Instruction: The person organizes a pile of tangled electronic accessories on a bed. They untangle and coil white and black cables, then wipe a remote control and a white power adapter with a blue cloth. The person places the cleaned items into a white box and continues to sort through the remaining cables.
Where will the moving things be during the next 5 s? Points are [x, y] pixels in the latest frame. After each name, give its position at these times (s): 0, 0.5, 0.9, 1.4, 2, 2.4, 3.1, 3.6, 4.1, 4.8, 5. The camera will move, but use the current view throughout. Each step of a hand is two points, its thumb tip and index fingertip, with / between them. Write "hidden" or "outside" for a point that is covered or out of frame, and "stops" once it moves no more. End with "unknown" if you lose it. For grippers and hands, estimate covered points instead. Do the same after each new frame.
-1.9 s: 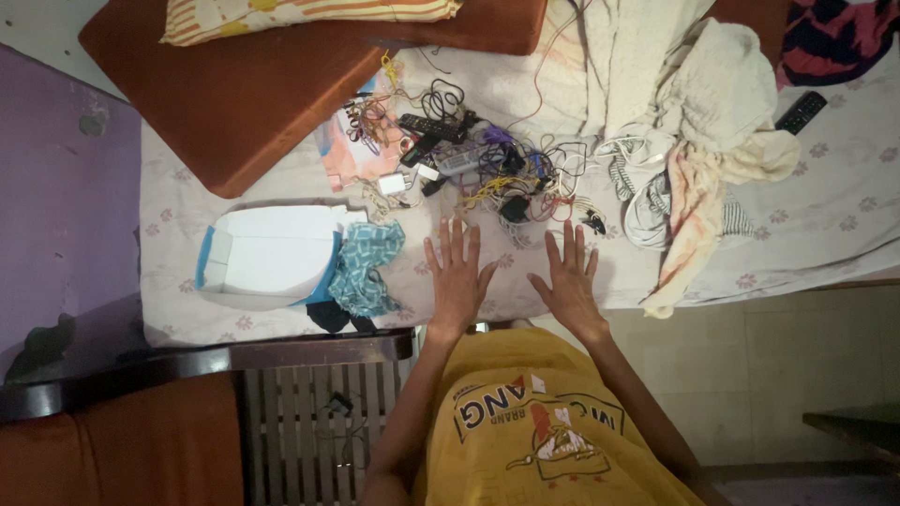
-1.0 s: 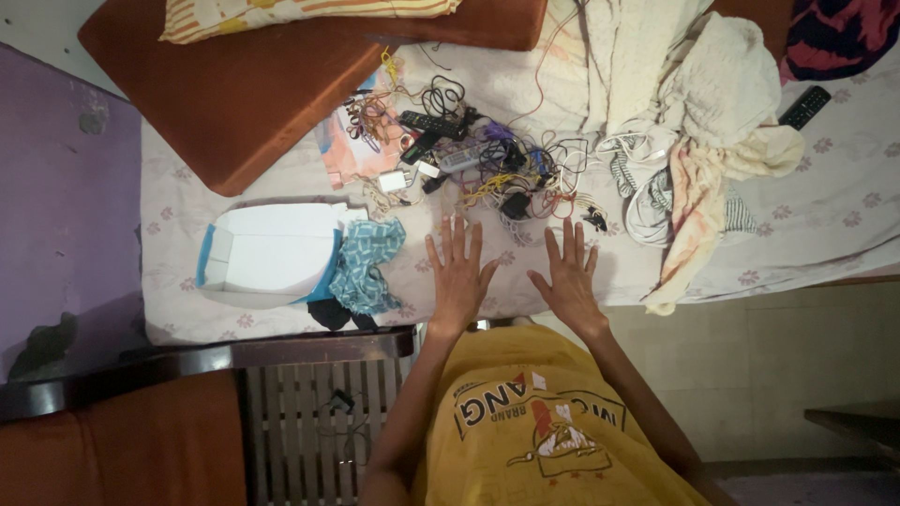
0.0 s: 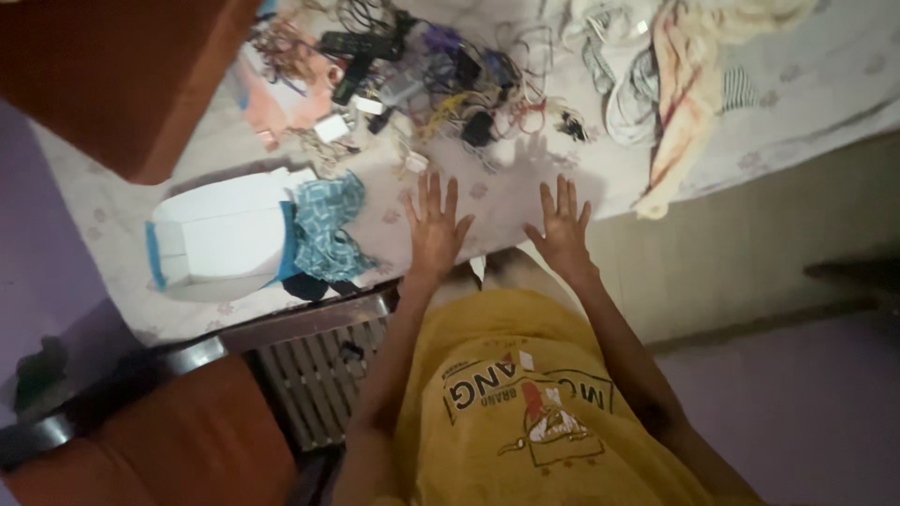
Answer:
white cable: hidden hidden hidden hidden [551, 183] [582, 109] [617, 86] [637, 122] [579, 123] [588, 149] [584, 146]
left hand: [471, 216]/[454, 180] [499, 216]/[488, 182] [496, 228]/[480, 196] [546, 202]/[530, 160] [530, 195]/[531, 190] [544, 129]/[546, 99] [567, 112]/[574, 65] [481, 147]/[466, 128] [392, 121]/[388, 122] [578, 158]/[579, 137] [587, 179]/[585, 163]
right hand: [527, 229]/[545, 186] [577, 186]/[597, 151] [584, 148]/[591, 128] [599, 157]/[603, 141] [554, 191]/[551, 173] [602, 110]/[597, 124] [629, 98]/[599, 128] outside/[834, 107] [821, 85]/[767, 100] [646, 100]/[628, 90] [598, 170]/[585, 140]

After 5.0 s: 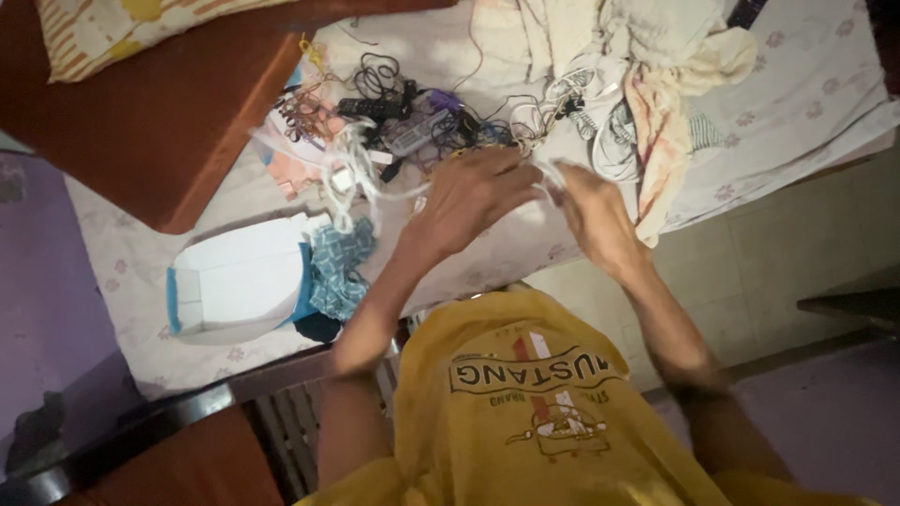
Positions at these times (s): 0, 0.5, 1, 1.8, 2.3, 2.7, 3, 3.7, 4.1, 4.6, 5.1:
white cable: [541, 171] [633, 132] [578, 186] [609, 163] [639, 135] [666, 108] [515, 255] [773, 94] [531, 232] [522, 270] [540, 284]
left hand: [542, 197]/[538, 183] [564, 215]/[576, 204] [564, 232]/[576, 205] [557, 196]/[565, 190] [523, 190]/[526, 160] [525, 222]/[520, 192] [470, 161]/[495, 142] [505, 216]/[525, 208] [479, 183]/[492, 172] [484, 186]/[516, 168] [531, 230]/[539, 214]
right hand: [560, 194]/[546, 168] [640, 151]/[622, 146] [588, 173]/[588, 174] [627, 164]/[600, 167] [640, 134]/[626, 151] [673, 113]/[658, 116] [561, 290]/[547, 289] [762, 116]/[738, 132] [574, 213]/[566, 218] [542, 257]/[535, 262] [565, 276]/[567, 284]

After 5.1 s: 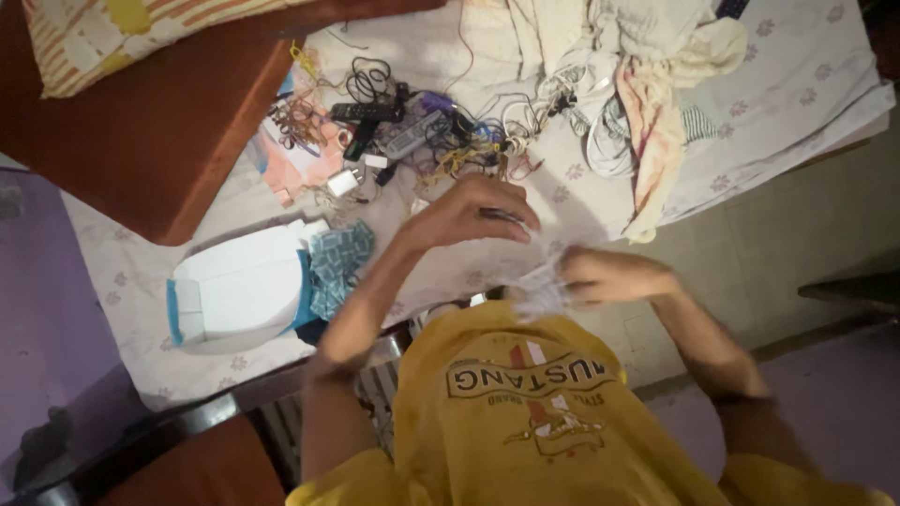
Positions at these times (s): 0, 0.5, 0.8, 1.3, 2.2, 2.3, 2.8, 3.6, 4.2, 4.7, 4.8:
white cable: [539, 291] [584, 193] [663, 119] [667, 118] [550, 265] [554, 215] [564, 211] [560, 214] [548, 195] [588, 192] [557, 233]
left hand: [528, 238]/[536, 223] [547, 229]/[549, 199] [531, 220]/[536, 219] [529, 242]/[545, 225] [515, 224]/[521, 217] [517, 200]/[530, 185] [512, 218]/[521, 201] [515, 235]/[523, 219] [509, 221]/[518, 207] [483, 224]/[489, 199] [487, 227]/[494, 204]
right hand: [563, 283]/[566, 290] [583, 198]/[589, 220] [656, 118]/[637, 149] [644, 152]/[637, 171] [561, 282]/[551, 280] [559, 221]/[538, 220] [572, 203]/[561, 222] [592, 213]/[563, 235] [585, 194]/[564, 216] [601, 199]/[575, 204] [578, 235]/[554, 231]

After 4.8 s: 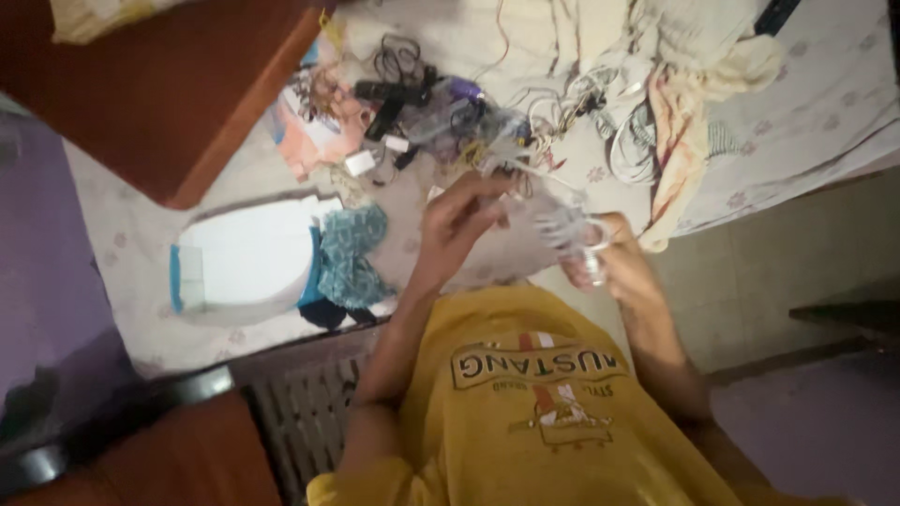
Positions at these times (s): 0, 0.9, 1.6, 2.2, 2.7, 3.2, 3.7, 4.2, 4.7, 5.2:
white cable: [568, 228] [602, 188] [665, 125] [648, 136] [750, 72] [585, 164] [635, 147] [630, 147] [624, 165] [616, 193]
left hand: [501, 216]/[511, 193] [572, 265]/[568, 168] [556, 230]/[571, 200] [545, 237]/[568, 215] [564, 225]/[564, 218] [551, 226]/[559, 220] [578, 215]/[584, 196] [582, 206]/[598, 185] [572, 193]/[569, 178] [580, 220]/[596, 161]
right hand: [586, 233]/[561, 227] [611, 191]/[599, 197] [656, 140]/[648, 162] [656, 135]/[645, 164] [703, 121]/[688, 138] [593, 188]/[589, 185] [630, 159]/[616, 177] [619, 161]/[597, 158] [613, 170]/[605, 155] [605, 189]/[600, 172]

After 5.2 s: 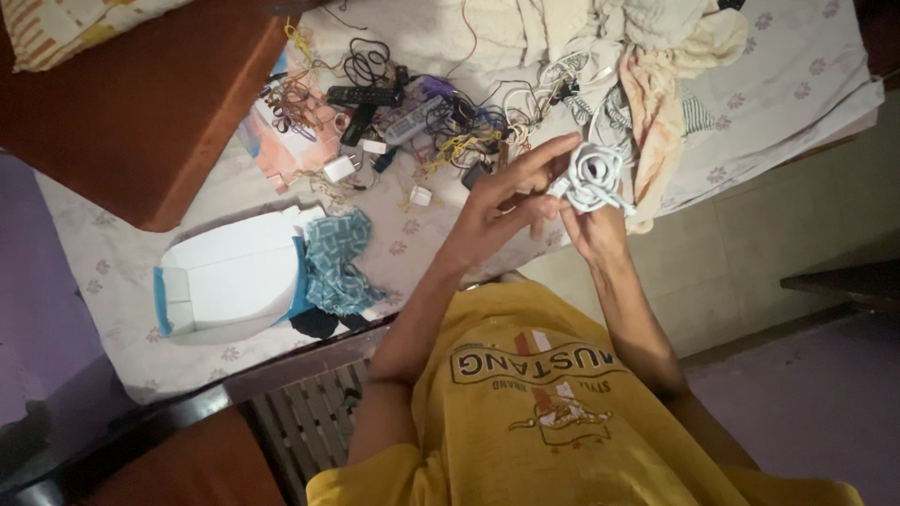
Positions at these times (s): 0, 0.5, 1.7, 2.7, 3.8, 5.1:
white cable: [593, 177] [572, 172] [500, 212] [207, 334] [243, 296] [192, 282]
white box with blue edges: [231, 277] [231, 277] [231, 277] [185, 316] [165, 285] [165, 285]
black cable: [367, 62] [367, 62] hidden hidden [355, 124] [455, 192]
left hand: [557, 208]/[570, 147] [545, 202]/[547, 158] [539, 218]/[528, 158] [239, 324]/[227, 325] [272, 301]/[256, 296] [423, 180]/[421, 172]
right hand: [584, 174]/[578, 156] [568, 176]/[559, 169] [533, 205]/[538, 203] [290, 302]/[297, 295] [370, 136]/[382, 134] [506, 209]/[507, 190]

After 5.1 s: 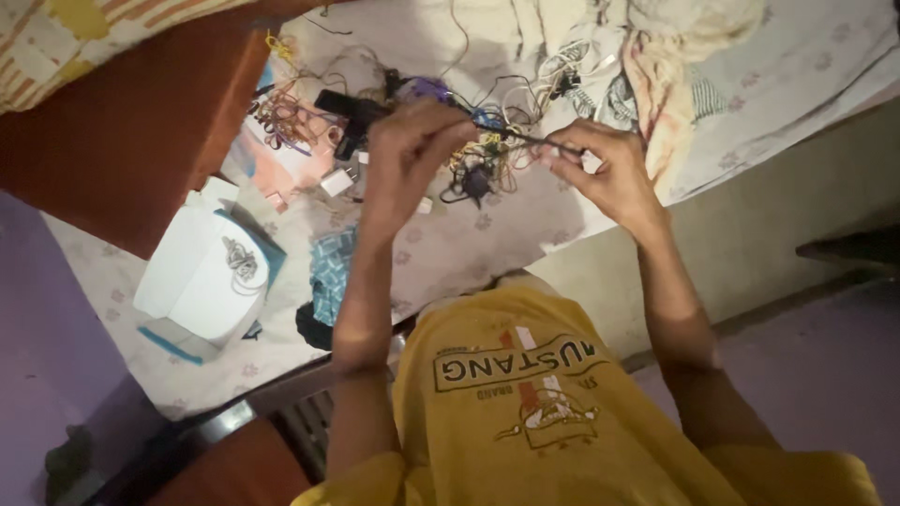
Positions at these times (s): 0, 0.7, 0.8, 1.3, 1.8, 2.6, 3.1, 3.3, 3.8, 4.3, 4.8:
black cable: [509, 134] [504, 118] [445, 126] [530, 158] [484, 148] [469, 226] [540, 134] [490, 230] [546, 131] [499, 252] [597, 115]
left hand: [469, 128]/[466, 119] [289, 121]/[291, 122] [190, 130]/[199, 131] [502, 176]/[505, 159] [475, 166]/[478, 141] [447, 182]/[445, 173] [489, 205]/[496, 190] [482, 191]/[483, 177] [490, 226]/[492, 216] [482, 198]/[492, 190] [489, 220]/[514, 206]
right hand: [551, 158]/[552, 137] [675, 102]/[675, 101] [649, 140]/[651, 131] [524, 161]/[525, 161] [501, 146]/[479, 136] [519, 221]/[498, 214] [544, 147]/[527, 167] [530, 201]/[519, 215] [539, 175]/[535, 182] [507, 256]/[494, 256] [544, 182]/[540, 193]

